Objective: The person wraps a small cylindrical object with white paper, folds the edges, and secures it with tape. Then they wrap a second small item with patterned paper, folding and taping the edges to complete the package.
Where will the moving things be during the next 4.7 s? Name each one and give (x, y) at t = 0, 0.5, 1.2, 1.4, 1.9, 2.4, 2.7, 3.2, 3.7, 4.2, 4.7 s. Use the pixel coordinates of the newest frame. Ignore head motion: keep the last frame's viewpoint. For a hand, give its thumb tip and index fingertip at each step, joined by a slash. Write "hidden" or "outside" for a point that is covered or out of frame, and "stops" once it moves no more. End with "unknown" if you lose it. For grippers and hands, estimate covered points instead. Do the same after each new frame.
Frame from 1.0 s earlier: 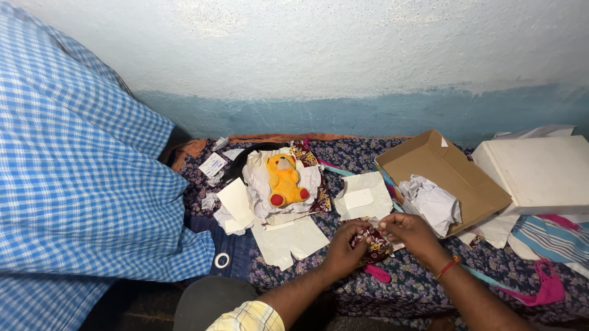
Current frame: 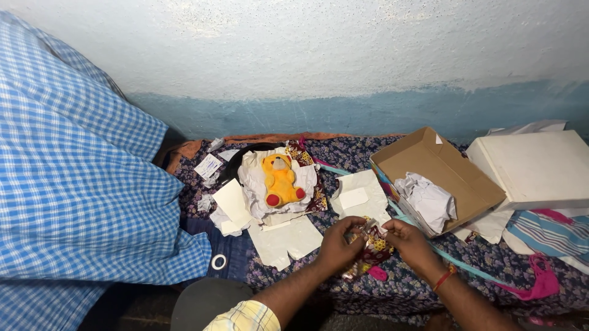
maroon and gold patterned wrapping paper: (371, 246) (369, 253) (373, 260) (374, 259) (369, 245) (369, 241) (371, 242) (370, 242) (368, 243) (371, 245) (374, 250)
left hand: (365, 238)/(363, 221) (362, 238)/(368, 232) (374, 259)/(369, 245) (377, 264)/(371, 248) (370, 251)/(361, 236) (371, 252)/(360, 239) (372, 254)/(363, 240) (368, 250)/(365, 242) (365, 234)/(359, 216) (365, 234)/(366, 223) (362, 235)/(368, 233)
right hand: (383, 235)/(379, 233) (384, 237)/(381, 233) (382, 240)/(380, 237) (379, 242)/(380, 238) (375, 246)/(371, 235) (377, 256)/(367, 235) (382, 248)/(375, 240) (380, 251)/(377, 239) (372, 255)/(378, 246) (383, 248)/(382, 248) (388, 249)/(382, 250)

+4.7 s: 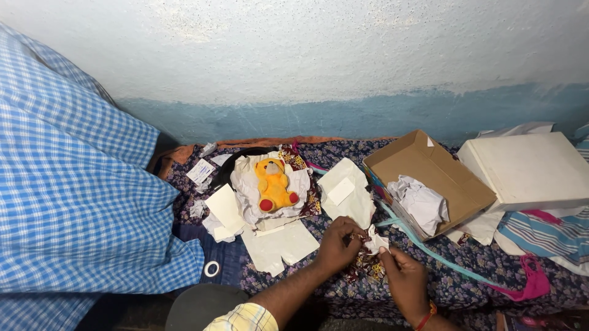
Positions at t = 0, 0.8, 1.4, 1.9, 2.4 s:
left hand: (356, 239)/(362, 237) (361, 243)/(367, 236) (363, 250)/(372, 243) (362, 247)/(370, 242) (364, 249)/(374, 244)
right hand: (381, 252)/(376, 253) (375, 246)/(381, 246) (382, 247)/(385, 246) (377, 245)/(382, 236) (388, 242)/(384, 235)

